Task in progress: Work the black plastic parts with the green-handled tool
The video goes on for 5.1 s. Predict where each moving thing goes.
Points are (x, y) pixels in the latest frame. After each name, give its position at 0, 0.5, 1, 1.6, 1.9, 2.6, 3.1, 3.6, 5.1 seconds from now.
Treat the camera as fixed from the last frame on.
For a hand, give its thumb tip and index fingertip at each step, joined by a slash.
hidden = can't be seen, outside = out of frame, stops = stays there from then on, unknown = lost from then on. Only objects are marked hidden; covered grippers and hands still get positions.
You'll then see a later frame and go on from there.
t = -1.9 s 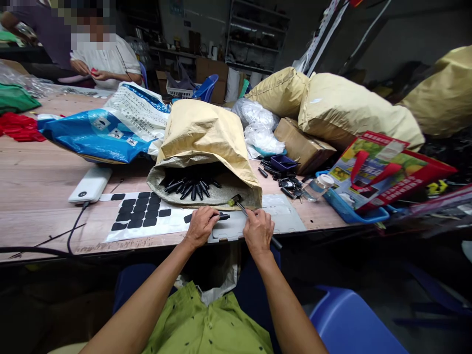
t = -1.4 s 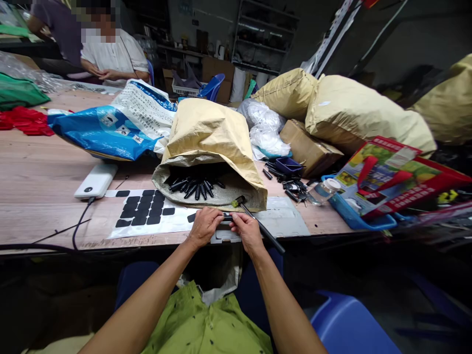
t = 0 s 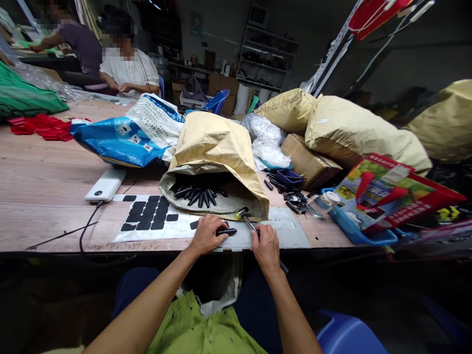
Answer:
small hammer with yellow-green tip: (261, 238) (256, 250) (255, 241) (259, 222) (258, 222) (259, 222) (259, 222) (258, 223) (240, 241)
black plastic part: (226, 231) (225, 231) (227, 231) (227, 231) (231, 253) hidden hidden hidden hidden
black plastic part: hidden hidden hidden hidden hidden hidden (183, 190) (219, 224) (215, 223)
left hand: (226, 234)/(226, 229) (227, 235)/(226, 229) (228, 236)/(226, 229) (229, 236)/(227, 229) (232, 261)/(231, 253) (211, 225)/(210, 225) (185, 193)/(182, 191) (218, 227)/(219, 221) (217, 227)/(217, 223)
right hand: (255, 231)/(255, 230) (255, 247)/(248, 232) (252, 238)/(248, 225) (252, 216)/(249, 208) (251, 216)/(249, 208) (251, 217)/(249, 208) (251, 217)/(249, 208) (250, 217)/(249, 209) (238, 236)/(230, 225)

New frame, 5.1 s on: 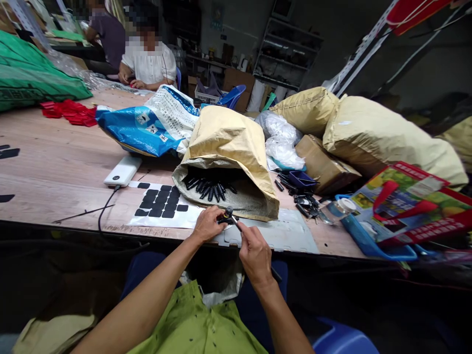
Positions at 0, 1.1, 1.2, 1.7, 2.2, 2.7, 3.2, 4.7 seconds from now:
small hammer with yellow-green tip: (249, 239) (264, 225) stops
right hand: (246, 234)/(239, 222) (228, 224)/(225, 215) (228, 223)/(224, 215) (229, 220)/(225, 213) (226, 218)/(226, 212) (230, 220)/(228, 218) (235, 218)/(233, 220) (230, 226)/(232, 231)

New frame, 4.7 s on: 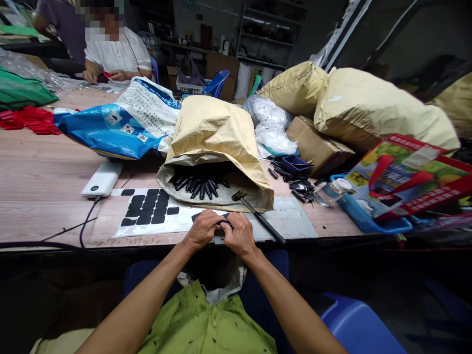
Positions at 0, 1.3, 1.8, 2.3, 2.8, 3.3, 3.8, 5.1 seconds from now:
small hammer with yellow-green tip: (260, 217) (260, 217) (263, 221) (251, 236) (258, 239) (259, 246) (249, 242) (259, 216)
right hand: (225, 223)/(227, 228) (237, 216)/(241, 214) (256, 215)/(256, 214) (251, 238)/(245, 219) (256, 241)/(251, 222) (254, 244)/(252, 227) (248, 240)/(242, 223) (248, 205)/(249, 199)

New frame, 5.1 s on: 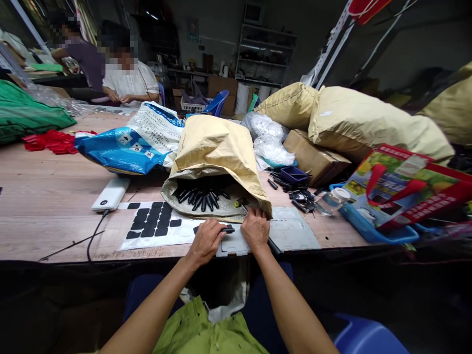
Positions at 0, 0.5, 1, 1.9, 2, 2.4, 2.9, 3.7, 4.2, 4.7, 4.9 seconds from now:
small hammer with yellow-green tip: (259, 226) (259, 226) (260, 226) (260, 227) (260, 227) (258, 229) (245, 251) (264, 231) stops
black plastic part: hidden hidden hidden (208, 215) (217, 227) (219, 229) (217, 229) (219, 228) (220, 225) (220, 229) (217, 228)
left hand: (226, 233)/(228, 231) (211, 286)/(215, 279) (223, 243)/(224, 240) (208, 217)/(206, 214) (216, 228)/(214, 225) (219, 232)/(218, 227) (218, 232)/(218, 227) (217, 229)/(217, 226) (213, 220)/(213, 232) (217, 224)/(216, 228) (217, 225)/(215, 226)
right hand: (248, 215)/(249, 210) (248, 216)/(249, 211) (248, 216)/(249, 211) (249, 216)/(249, 211) (248, 216)/(248, 211) (251, 215)/(249, 208) (240, 240)/(232, 227) (253, 217)/(249, 210) stops

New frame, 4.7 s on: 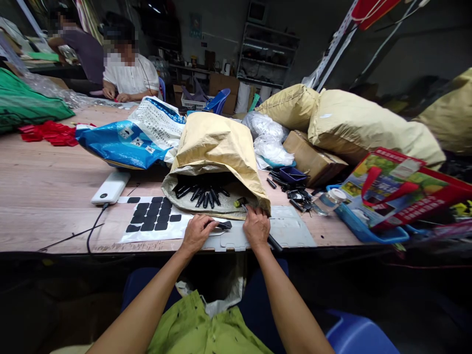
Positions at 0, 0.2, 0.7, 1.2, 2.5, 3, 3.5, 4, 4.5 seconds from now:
small hammer with yellow-green tip: (260, 226) (261, 226) (260, 226) (260, 225) (260, 225) (260, 225) (252, 228) (242, 240) (259, 226)
left hand: (216, 221)/(215, 224) (216, 221)/(215, 223) (213, 229)/(216, 217) (217, 230)/(219, 226) (220, 196)/(213, 195) (221, 226)/(220, 222) stops
right hand: (249, 214)/(248, 206) (249, 214)/(247, 206) (249, 214)/(247, 206) (249, 215)/(248, 206) (249, 215)/(249, 206) (249, 215)/(247, 206) (248, 217)/(243, 207) (237, 231)/(231, 219) (247, 214)/(243, 205)

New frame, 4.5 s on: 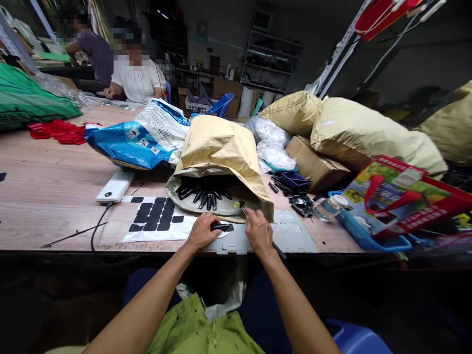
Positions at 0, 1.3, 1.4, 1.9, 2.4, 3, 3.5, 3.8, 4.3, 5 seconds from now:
black plastic part: (221, 227) (219, 224) (219, 223) (219, 224) (219, 226) (231, 253) hidden hidden hidden hidden
black plastic part: hidden hidden hidden hidden hidden hidden hidden hidden (196, 191) (222, 227)
left hand: (220, 230)/(220, 225) (219, 218)/(216, 230) (219, 218)/(217, 230) (219, 218)/(216, 231) (218, 219)/(213, 233) (228, 254)/(228, 256) (203, 280)/(205, 283) (225, 277)/(227, 279) (200, 195)/(197, 196) (222, 230)/(222, 226)

